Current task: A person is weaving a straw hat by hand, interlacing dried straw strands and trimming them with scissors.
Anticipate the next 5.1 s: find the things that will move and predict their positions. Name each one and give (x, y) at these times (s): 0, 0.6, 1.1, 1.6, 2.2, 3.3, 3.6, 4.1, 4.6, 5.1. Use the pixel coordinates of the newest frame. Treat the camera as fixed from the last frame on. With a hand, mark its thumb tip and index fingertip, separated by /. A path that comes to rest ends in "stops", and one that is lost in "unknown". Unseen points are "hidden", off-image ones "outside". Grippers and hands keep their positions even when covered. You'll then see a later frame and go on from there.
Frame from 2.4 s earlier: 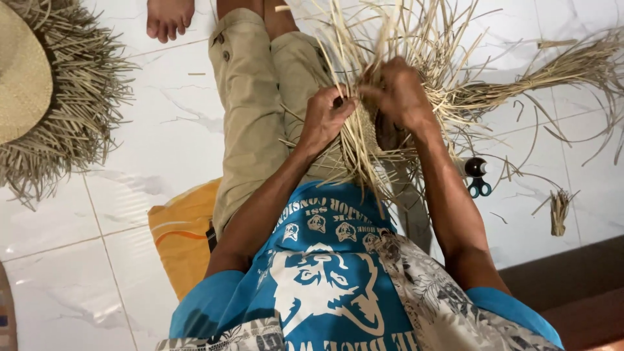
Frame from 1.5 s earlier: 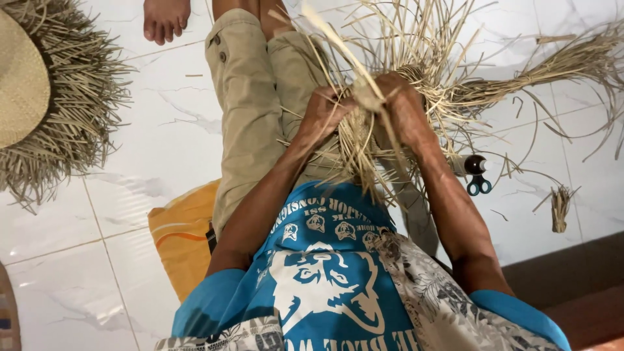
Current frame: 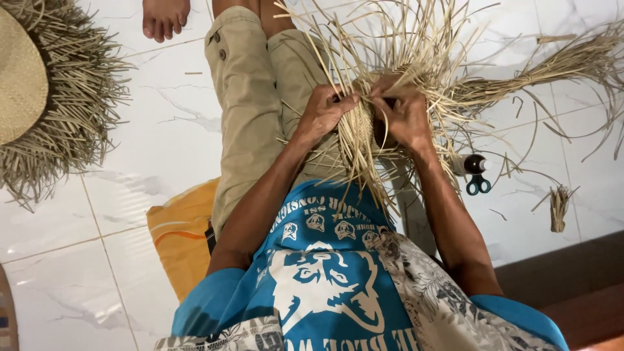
left hand: (358, 95)/(355, 104) (363, 100)/(366, 95) (367, 97)/(368, 93) (354, 91)/(356, 103) (351, 91)/(350, 106) (357, 96)/(340, 111) (353, 103)/(353, 97) (361, 96)/(362, 91) (352, 107)/(347, 92) (361, 97)/(359, 88)
right hand: (375, 101)/(374, 101) (375, 97)/(378, 96) (370, 96)/(374, 96) (358, 104)/(365, 90) (357, 119)/(363, 105) (363, 89)/(362, 85) (360, 79)/(366, 80) (364, 87)/(367, 93) (368, 97)/(366, 97) (369, 94)/(373, 80)

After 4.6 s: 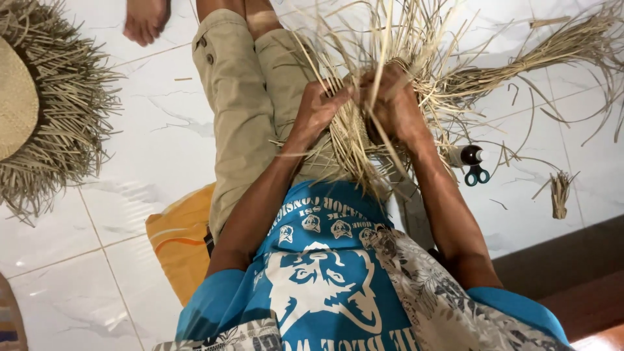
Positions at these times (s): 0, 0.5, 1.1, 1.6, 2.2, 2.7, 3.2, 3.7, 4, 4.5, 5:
left hand: (342, 107)/(337, 92) (351, 96)/(349, 87) (354, 97)/(350, 101) (358, 95)/(353, 91) (358, 94)/(341, 100) (354, 95)/(345, 106) (344, 116)/(339, 92) (363, 88)/(341, 103) (364, 86)/(339, 99) (342, 111)/(338, 100) (365, 85)/(350, 96)
right hand: (358, 96)/(356, 95) (360, 92)/(363, 78) (362, 79)/(365, 82) (359, 87)/(364, 87) (364, 74)/(364, 76) (367, 92)/(369, 89) (367, 88)/(370, 80) (371, 90)/(367, 82) (366, 83)/(367, 83) (370, 84)/(372, 82) (381, 93)/(383, 87)

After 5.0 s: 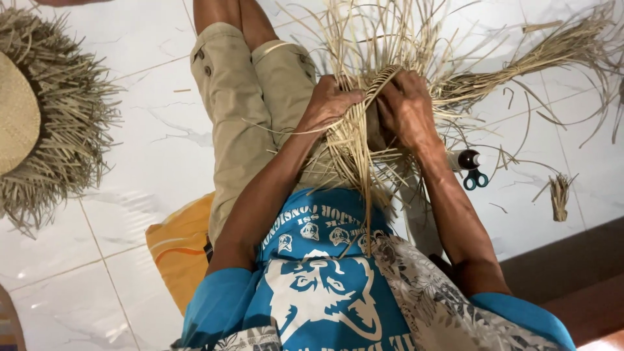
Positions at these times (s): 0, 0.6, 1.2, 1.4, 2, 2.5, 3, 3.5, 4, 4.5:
left hand: (363, 90)/(348, 100) (367, 86)/(353, 101) (359, 100)/(347, 101) (365, 98)/(345, 103) (344, 110)/(338, 107) (355, 93)/(344, 104) (349, 104)/(349, 82) (329, 87)/(325, 82) (328, 113)/(329, 109) (321, 111)/(324, 114)
right hand: (379, 98)/(380, 91) (380, 102)/(381, 95) (376, 97)/(383, 93) (373, 71)/(381, 69) (370, 87)/(370, 83) (364, 98)/(366, 96) (306, 141)/(299, 139) (295, 151)/(291, 151) (321, 138)/(302, 133) (400, 64)/(401, 72)

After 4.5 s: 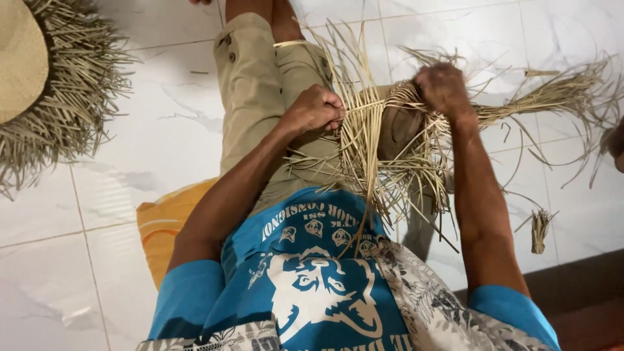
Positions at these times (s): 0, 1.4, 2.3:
right hand: (421, 84)/(419, 92) (375, 89)/(375, 87) (374, 85)/(368, 84)

